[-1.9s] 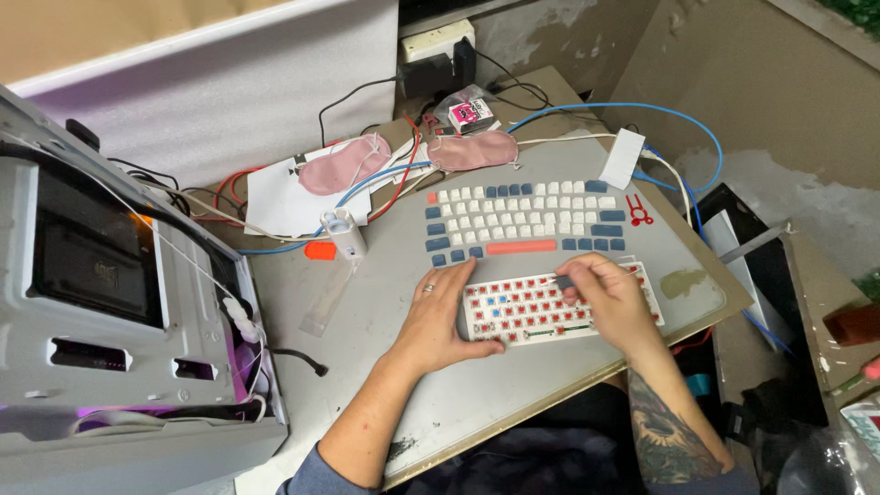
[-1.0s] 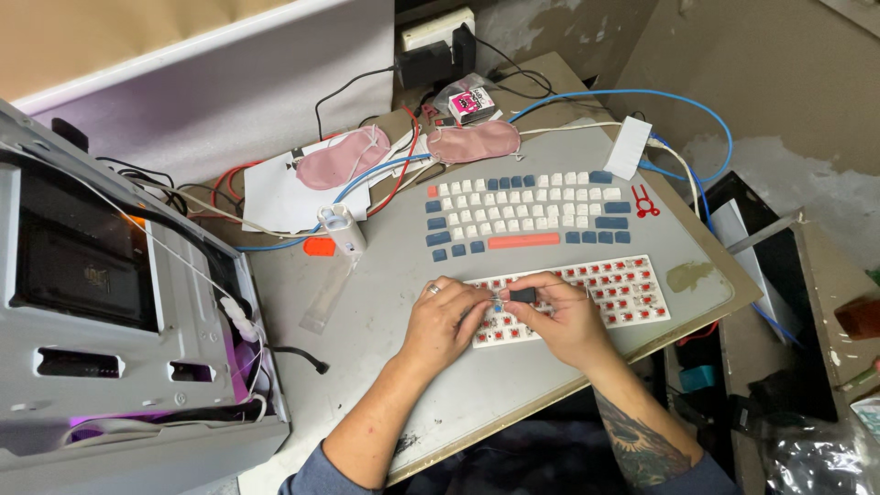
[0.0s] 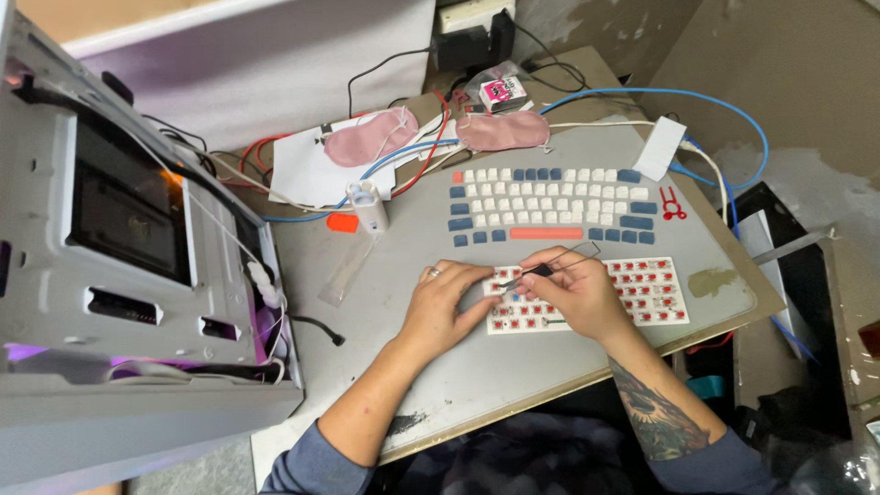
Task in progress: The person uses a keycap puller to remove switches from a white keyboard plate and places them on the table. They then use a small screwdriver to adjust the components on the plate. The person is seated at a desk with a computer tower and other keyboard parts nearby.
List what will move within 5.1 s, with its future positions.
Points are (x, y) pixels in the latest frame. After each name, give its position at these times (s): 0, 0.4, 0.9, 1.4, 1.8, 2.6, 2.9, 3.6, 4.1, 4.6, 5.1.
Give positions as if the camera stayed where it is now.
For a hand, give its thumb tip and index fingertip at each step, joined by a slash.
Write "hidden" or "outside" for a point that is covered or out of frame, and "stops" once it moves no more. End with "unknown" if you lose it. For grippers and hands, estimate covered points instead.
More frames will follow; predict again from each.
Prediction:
black-handled keycap and switch puller: (540, 271) (528, 282) (535, 285) (537, 268) (521, 269) (513, 267) stops
left hand: (494, 303)/(489, 274) (488, 296)/(489, 292) (483, 299)/(487, 288) (498, 328)/(480, 263) (495, 355)/(478, 256) stops
right hand: (531, 281)/(524, 267) (512, 300)/(504, 284) (522, 296)/(512, 281) (521, 283)/(517, 268) (509, 285)/(504, 266) (498, 284)/(495, 266) (504, 282)/(498, 269) (497, 284)/(493, 271) stops

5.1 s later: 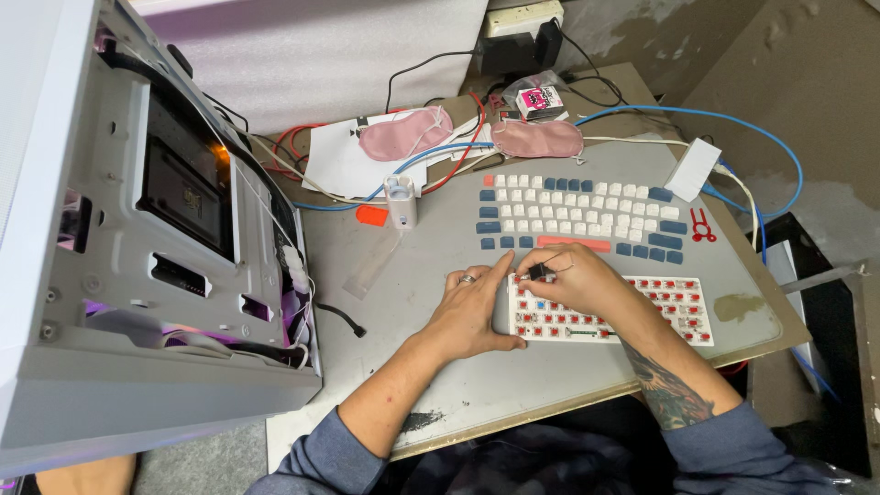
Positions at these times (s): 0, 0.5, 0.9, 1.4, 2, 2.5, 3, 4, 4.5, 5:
white keyboard base with red switches: (608, 309) (608, 311) (609, 310) (608, 311) (607, 313) (607, 312) (608, 311) (613, 310) (618, 311) (625, 309)
black-handled keycap and switch puller: (538, 271) (540, 267) (536, 265) (537, 264) (536, 267) (536, 268) (536, 268) (551, 270) (567, 281) (570, 288)
left hand: (519, 356)/(506, 254) (520, 357)/(507, 257) (519, 357)/(504, 256) (518, 355)/(506, 256) (518, 356)/(509, 254) (517, 354)/(509, 254) (517, 354)/(506, 255) (518, 354)/(513, 254) (516, 348)/(520, 261) (519, 345)/(524, 268)
right hand: (524, 290)/(522, 277) (525, 285)/(523, 273) (520, 284)/(523, 274) (522, 285)/(522, 275) (521, 287)/(521, 275) (521, 287)/(522, 276) (522, 287)/(521, 277) (536, 290)/(535, 276) (545, 295)/(544, 280) (549, 300)/(547, 289)

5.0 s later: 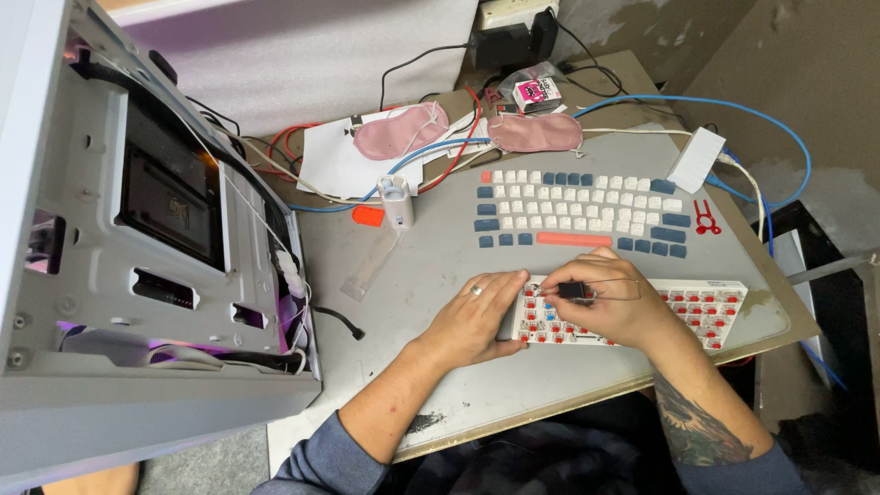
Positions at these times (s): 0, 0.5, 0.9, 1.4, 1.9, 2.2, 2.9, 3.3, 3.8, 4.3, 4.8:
white keyboard base with red switches: (630, 311) (630, 312) (621, 310) (612, 302) stops
black-handled keycap and switch puller: (572, 290) (565, 292) (556, 273) (542, 264) (537, 265) (537, 267) (543, 268) (540, 267) (535, 266) stops
left hand: (521, 347)/(524, 270) (520, 348)/(526, 272) (520, 350)/(519, 260) (523, 347)/(515, 258) (521, 349)/(514, 257) (521, 349)/(512, 254) (522, 351)/(510, 255) (522, 351)/(513, 256) (524, 349)/(513, 256) (521, 347)/(513, 248) (520, 349)/(512, 249)
right hand: (550, 302)/(548, 291) (542, 302)/(542, 289) (538, 289)/(536, 277) (526, 283)/(524, 273) stops

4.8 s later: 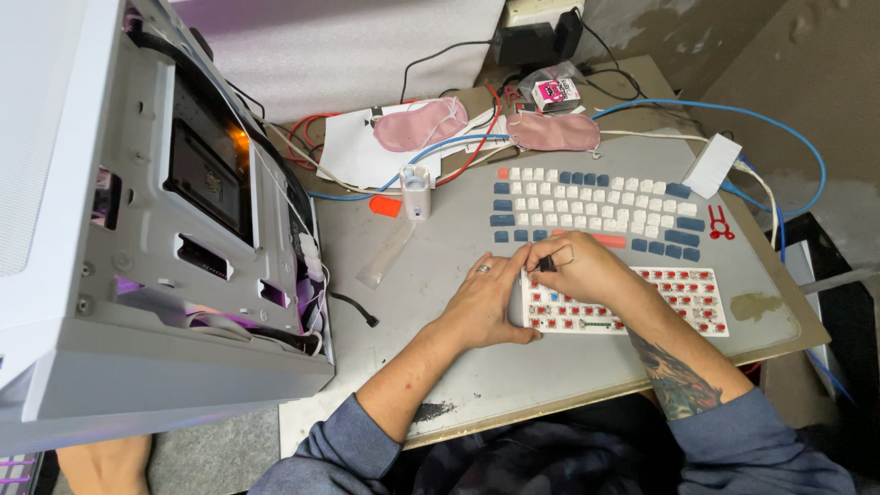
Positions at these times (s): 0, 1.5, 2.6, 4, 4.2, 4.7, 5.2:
black-handled keycap and switch puller: (546, 264) (547, 266) (586, 263) (547, 250) stops
left hand: (533, 341)/(528, 242) (531, 342)/(529, 245) (521, 283)/(522, 267) (524, 273)/(522, 267) (524, 273)/(522, 266) (538, 332)/(527, 256) (538, 327)/(531, 260)
right hand: (534, 278)/(533, 269) (531, 278)/(531, 268) (564, 275)/(559, 262) (539, 264)/(538, 251) (541, 266)/(540, 254) (528, 270)/(532, 260) (528, 266)/(532, 260)

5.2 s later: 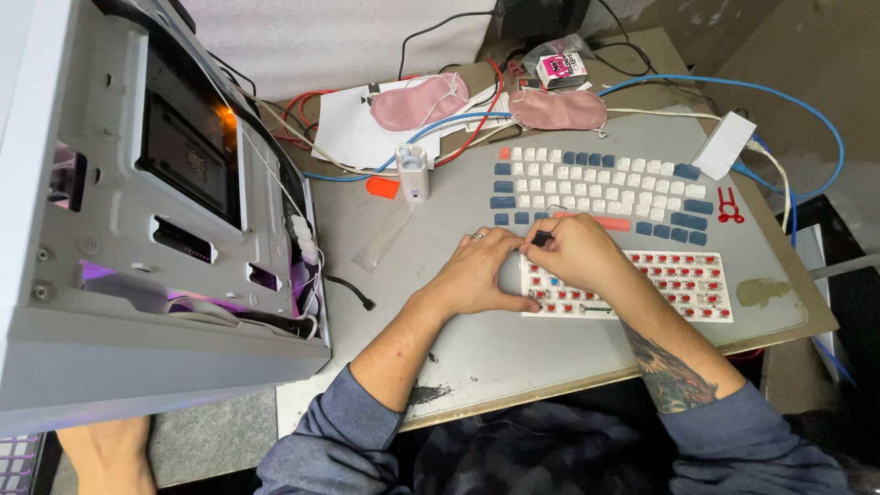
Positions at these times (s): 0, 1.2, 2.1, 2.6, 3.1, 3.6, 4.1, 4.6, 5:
black-handled keycap and switch puller: (542, 238) (541, 234) (538, 233) (538, 232) (538, 234) (540, 236) (542, 238) (558, 240) (564, 246)
left hand: (532, 315)/(527, 245) (534, 335)/(515, 213) (535, 336)/(515, 212) (532, 335)/(516, 212) (534, 335)/(519, 213) (532, 332)/(523, 213) (531, 333)/(524, 215) (531, 336)/(518, 217) (528, 326)/(529, 246)
right hand: (523, 252)/(528, 245) (522, 248)/(523, 242) (528, 250)/(527, 249) (528, 249)/(524, 241) (527, 250)/(524, 246) (525, 250)/(523, 244) (527, 250)/(525, 246) (539, 255)/(539, 256) (540, 259)/(540, 257)

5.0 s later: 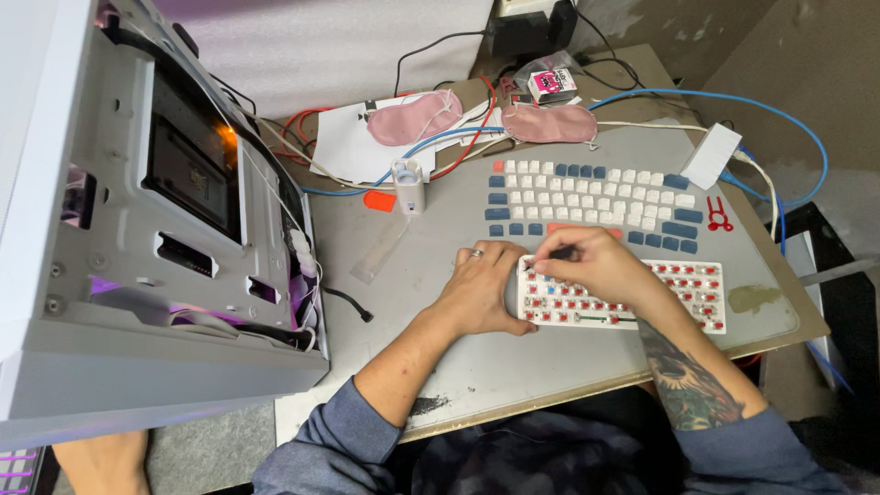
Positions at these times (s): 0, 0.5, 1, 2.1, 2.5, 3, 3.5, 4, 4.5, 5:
white keyboard base with red switches: (622, 294) (635, 286) (640, 291) (633, 285) (634, 285) (638, 287) (639, 286) (638, 285) (631, 281) (625, 279)
black-handled keycap and switch puller: (560, 254) (602, 290) (595, 298) (600, 287) (597, 287) (583, 285) (586, 284) (588, 279) (588, 274) (574, 271)
left hand: (527, 334)/(526, 255) (528, 308)/(536, 240) (527, 307)/(540, 242) (529, 314)/(535, 239) (527, 310)/(536, 239) (528, 311)/(537, 241) (528, 309)/(539, 241) (529, 311)/(540, 241) (527, 315)/(535, 234) (531, 319)/(532, 231)
right hand: (537, 268)/(537, 266) (578, 292)/(580, 277) (571, 298)/(577, 282) (576, 286)/(581, 274) (573, 284)/(578, 269) (561, 280)/(565, 269) (563, 276)/(569, 265) (566, 271)/(573, 262) (568, 282)/(568, 260) (557, 280)/(554, 253)

